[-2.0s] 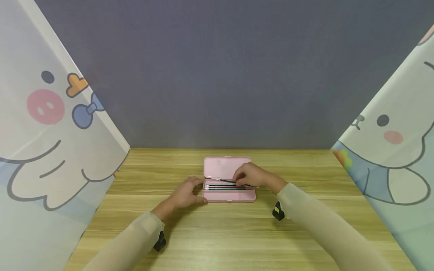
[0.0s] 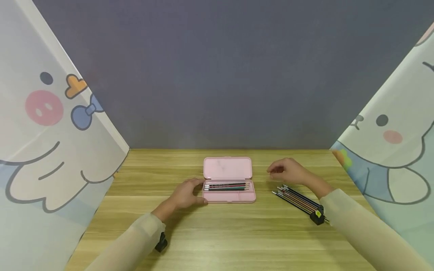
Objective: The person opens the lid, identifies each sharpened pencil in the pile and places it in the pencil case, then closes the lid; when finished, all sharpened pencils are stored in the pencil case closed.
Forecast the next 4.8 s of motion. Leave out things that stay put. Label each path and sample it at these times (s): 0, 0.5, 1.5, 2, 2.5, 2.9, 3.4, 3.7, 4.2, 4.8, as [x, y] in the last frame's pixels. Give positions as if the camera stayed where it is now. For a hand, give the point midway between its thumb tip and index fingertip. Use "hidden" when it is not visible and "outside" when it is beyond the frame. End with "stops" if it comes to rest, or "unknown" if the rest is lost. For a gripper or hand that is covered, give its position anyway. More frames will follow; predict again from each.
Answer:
dark sharpened pencil: [303, 199] [303, 199] [307, 198] [306, 196] [300, 187] [271, 179] [231, 183] [226, 185] stops
right hand: [271, 178] [298, 190] [304, 196] [304, 197] [298, 189] [269, 181] [230, 187] [223, 189] [222, 191] [229, 186]

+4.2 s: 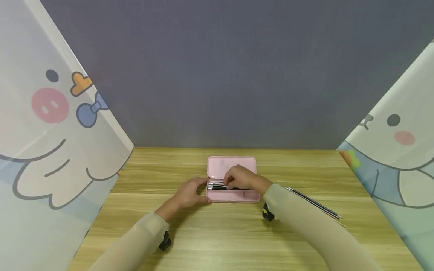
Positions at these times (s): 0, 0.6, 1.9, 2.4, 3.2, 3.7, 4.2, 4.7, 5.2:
dark blue sharpened pencil: hidden hidden [313, 202] [313, 202] [313, 197] [294, 185] [246, 183] [230, 188] [229, 188]
right hand: [226, 191] [233, 186] [309, 196] [310, 199] [308, 198] [289, 184] [240, 185] [222, 191] [222, 193]

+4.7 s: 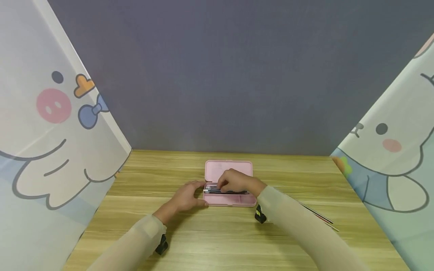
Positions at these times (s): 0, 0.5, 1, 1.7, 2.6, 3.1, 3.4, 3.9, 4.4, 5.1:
left hand: [206, 197] [206, 197] [206, 197] [203, 184] [203, 185] [203, 188] [205, 193] [204, 190] [201, 185] [202, 183]
right hand: [219, 194] [219, 195] [230, 188] [255, 183] [254, 188] [255, 195] [255, 196] [254, 192] [254, 180] [253, 180]

